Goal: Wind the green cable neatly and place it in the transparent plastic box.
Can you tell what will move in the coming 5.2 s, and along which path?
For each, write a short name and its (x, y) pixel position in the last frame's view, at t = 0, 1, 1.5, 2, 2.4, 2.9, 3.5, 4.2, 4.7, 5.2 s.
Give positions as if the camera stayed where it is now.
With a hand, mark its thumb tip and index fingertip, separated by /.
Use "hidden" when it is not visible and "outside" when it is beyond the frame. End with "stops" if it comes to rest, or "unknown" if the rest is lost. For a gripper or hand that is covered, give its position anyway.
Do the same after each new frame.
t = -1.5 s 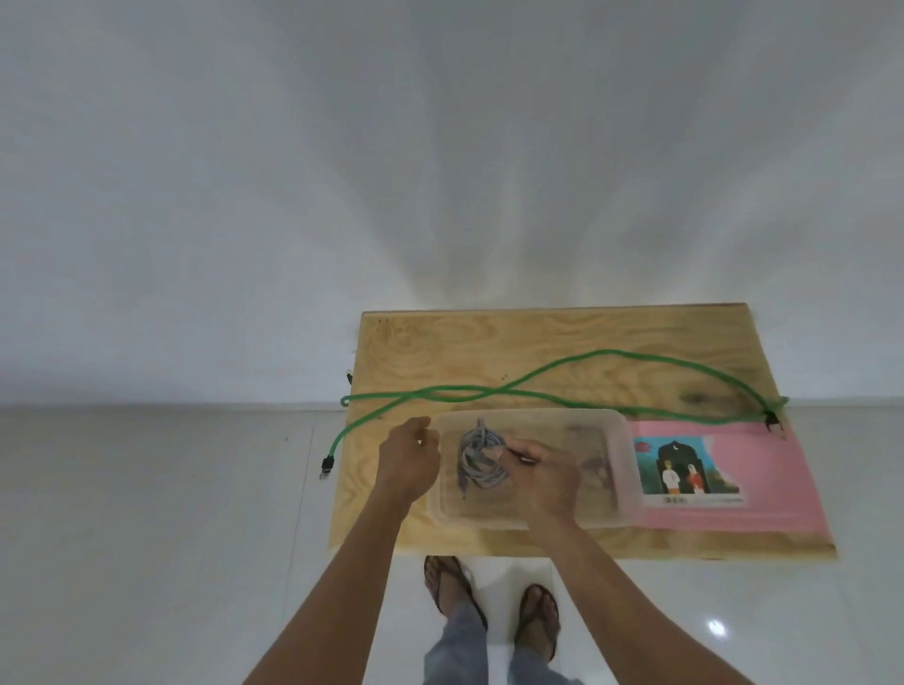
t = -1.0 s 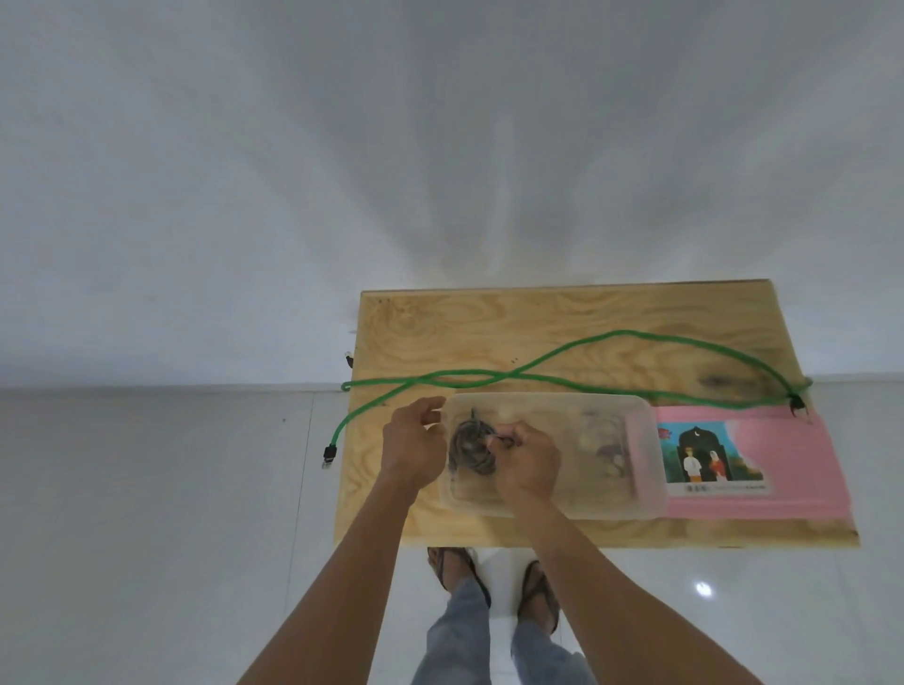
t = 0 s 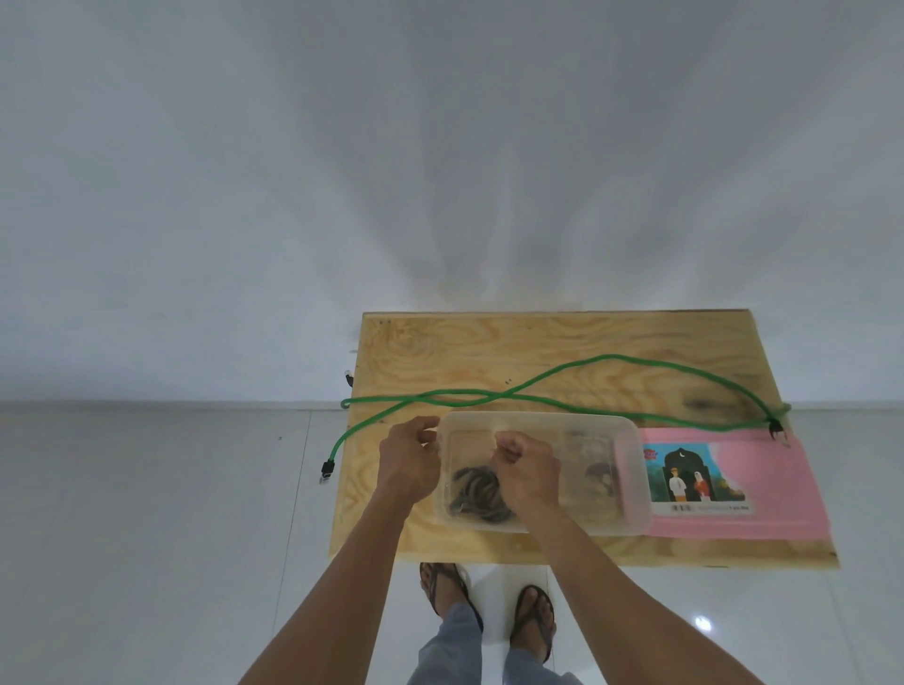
green cable: (579, 362) (579, 362) (563, 364) (557, 343) (481, 206) (534, 290) (629, 291) (562, 269) (582, 269) (701, 164)
transparent plastic box: (545, 472) (532, 452) (532, 452) (532, 452) (532, 452) (532, 452) (532, 452) hidden hidden hidden
left hand: (432, 441)/(441, 423) (371, 400)/(378, 388) (363, 406)/(382, 382) (364, 354)/(374, 355) (370, 254)/(385, 263) (467, 30)/(486, 49) (664, 163)/(671, 195) outside outside outside
right hand: (496, 455)/(499, 440) (477, 388)/(471, 378) (443, 392)/(435, 398) (408, 360)/(411, 360) (427, 185)/(430, 182) (540, 241)/(529, 235) (664, 109)/(662, 117) (579, 19)/(589, 26) (519, 119)/(481, 116) outside

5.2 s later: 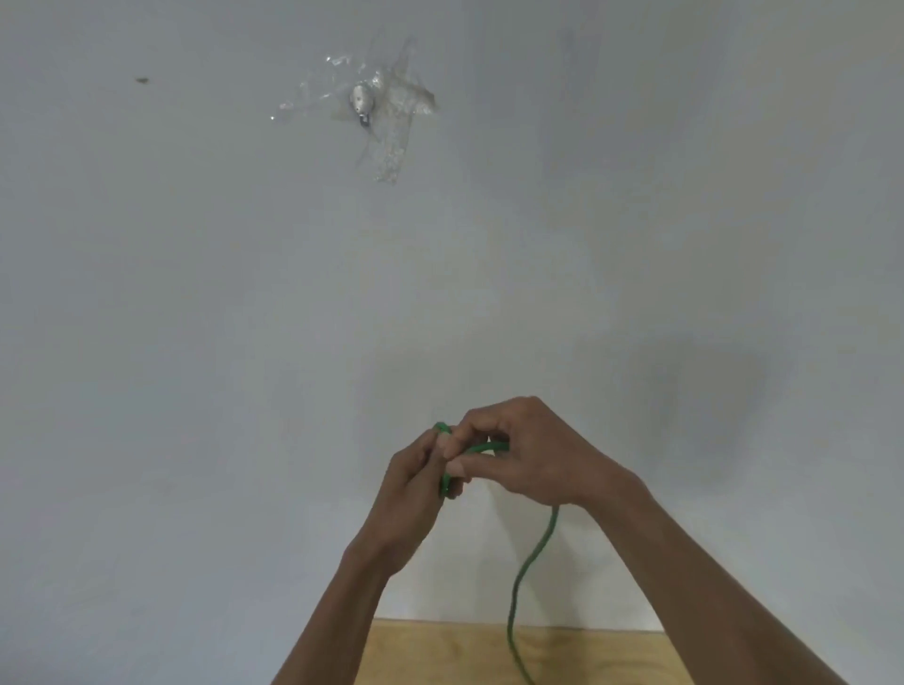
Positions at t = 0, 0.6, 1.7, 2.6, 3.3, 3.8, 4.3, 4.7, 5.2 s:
green cable: (544, 537) (513, 492) (497, 489) (479, 473) (461, 424) (493, 494) (494, 455) (454, 466) (484, 527)
left hand: (447, 436)/(467, 463) (440, 431)/(459, 441) (483, 435)/(509, 454) (470, 422)/(499, 479) (440, 370)/(495, 400) (465, 425)/(529, 487) (447, 388)/(531, 447) (429, 403)/(481, 459) (454, 434)/(515, 534)
right hand: (449, 465)/(447, 458) (480, 534)/(482, 512) (493, 468)/(481, 485) (496, 453)/(484, 442) (483, 503)/(464, 488) (487, 460)/(499, 439) (494, 495)/(493, 535) (491, 517)/(476, 500) (483, 494)/(507, 476)

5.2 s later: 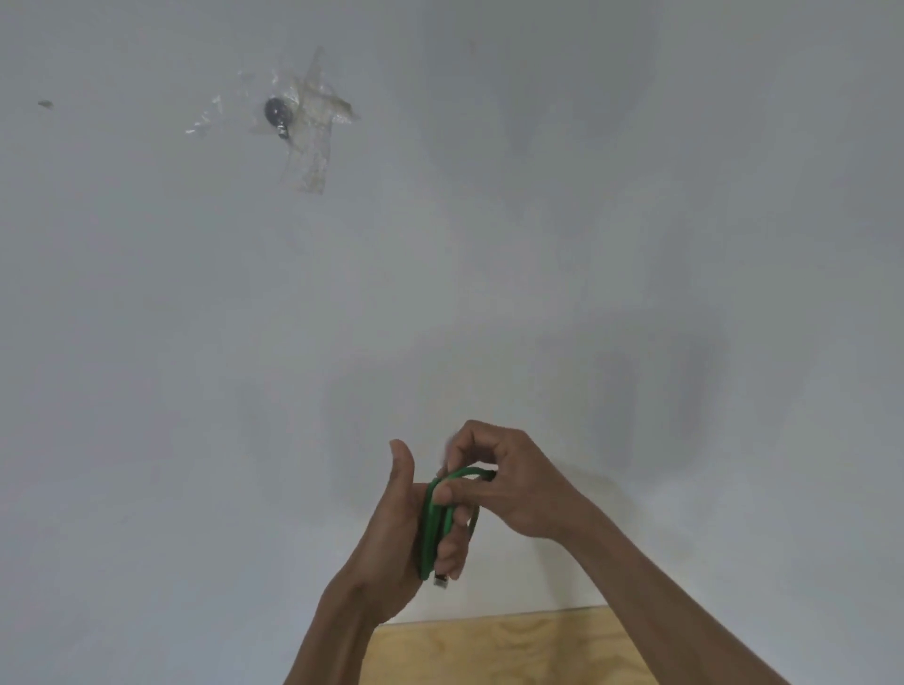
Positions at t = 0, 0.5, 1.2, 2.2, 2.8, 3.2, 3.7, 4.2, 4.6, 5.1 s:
green cable: (435, 523) (435, 527) (439, 507) (443, 506) (434, 515) (428, 523) (422, 526) (420, 531) (430, 534) (418, 538)
left hand: (399, 435)/(465, 525) (430, 439)/(446, 523) (389, 434)/(417, 503) (387, 437)/(423, 488) (387, 445)/(408, 502) (405, 459)/(417, 500) (403, 466)/(412, 505) (377, 472)/(401, 517) (404, 457)/(412, 520) (397, 464)/(407, 523)
right hand: (434, 490)/(457, 471) (422, 467)/(450, 473) (449, 456)/(433, 468) (445, 491)/(433, 482) (451, 466)/(423, 483) (426, 514)/(418, 488) (424, 506)/(412, 491) (420, 507)/(417, 496) (428, 510)/(415, 500) (409, 551)/(409, 505)

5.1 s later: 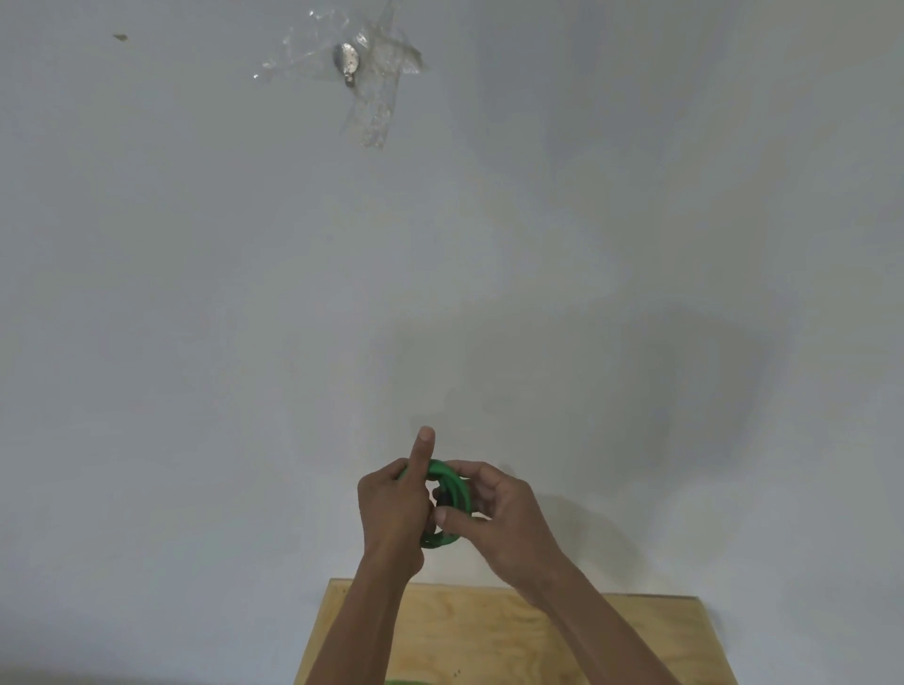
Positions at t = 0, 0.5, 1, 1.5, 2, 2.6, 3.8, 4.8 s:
green cable: (446, 503) (457, 521) (500, 565) (485, 629) outside outside outside outside
left hand: (431, 430)/(436, 488) (437, 442)/(442, 507) (470, 480)/(468, 546) (443, 537)/(457, 597) (405, 606)/(438, 648) outside outside outside
right hand: (437, 514)/(440, 470) (461, 513)/(461, 495) (498, 572)/(508, 534) (491, 619)/(501, 585) (466, 683)/(475, 657) outside outside outside

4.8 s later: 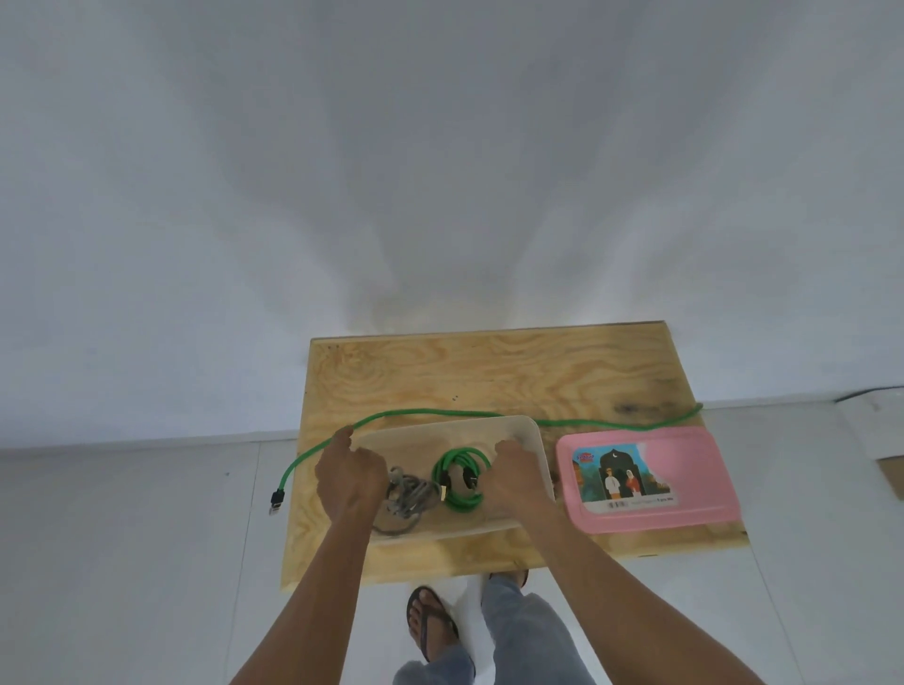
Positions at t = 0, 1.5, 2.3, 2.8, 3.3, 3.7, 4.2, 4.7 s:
green cable: (460, 479) (486, 443) hidden hidden hidden hidden hidden hidden
green cable: (494, 414) (487, 409) (522, 152) (472, 96) (413, 56) (462, 95) (489, 227) (431, 74)
transparent plastic box: (451, 477) (492, 431) (492, 431) (492, 431) hidden hidden hidden hidden
left hand: (359, 454)/(349, 426) (596, 373)/(588, 369) (539, 88)/(543, 79) (496, 212)/(512, 208) (426, 135)/(463, 115) (394, 138)/(429, 127) outside outside
right hand: (493, 474)/(496, 455) (624, 366)/(617, 368) (646, 125)/(639, 108) (557, 29)/outside outside outside (418, 4)/(410, 58) (434, 41)/(417, 80)

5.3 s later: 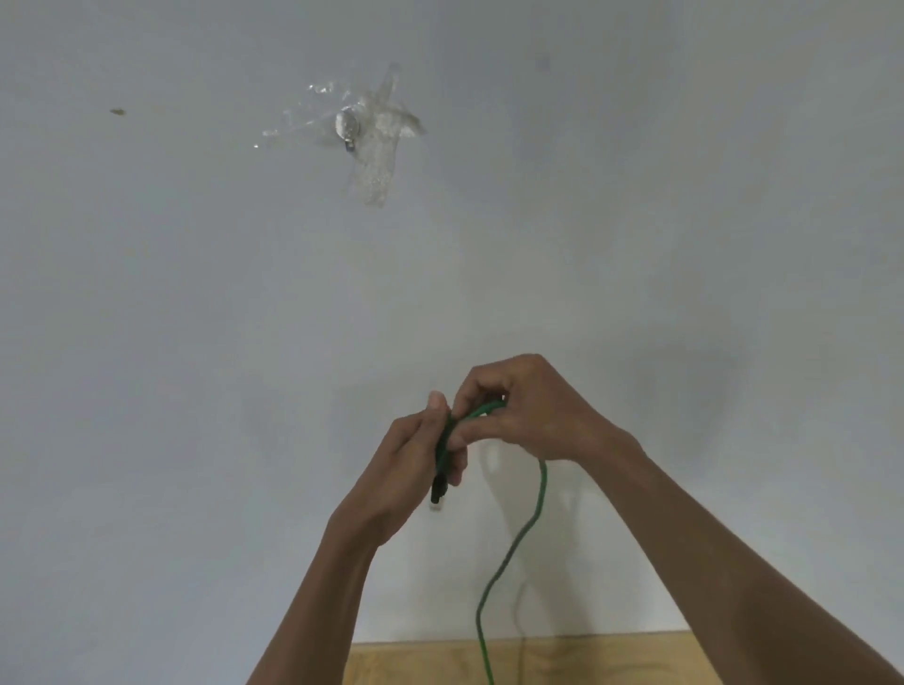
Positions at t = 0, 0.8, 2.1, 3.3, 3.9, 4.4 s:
green cable: (487, 408) (467, 414) (495, 411) (510, 488) (477, 414) (501, 480)
left hand: (440, 393)/(467, 456) (443, 361)/(502, 379) (465, 350)/(527, 398) (484, 411)/(544, 481) (447, 360)/(509, 393) (479, 407)/(528, 483)
right hand: (452, 438)/(461, 419) (472, 467)/(467, 490) (502, 468)/(503, 484) (505, 428)/(512, 411) (496, 496)/(497, 532) (500, 460)/(515, 432)

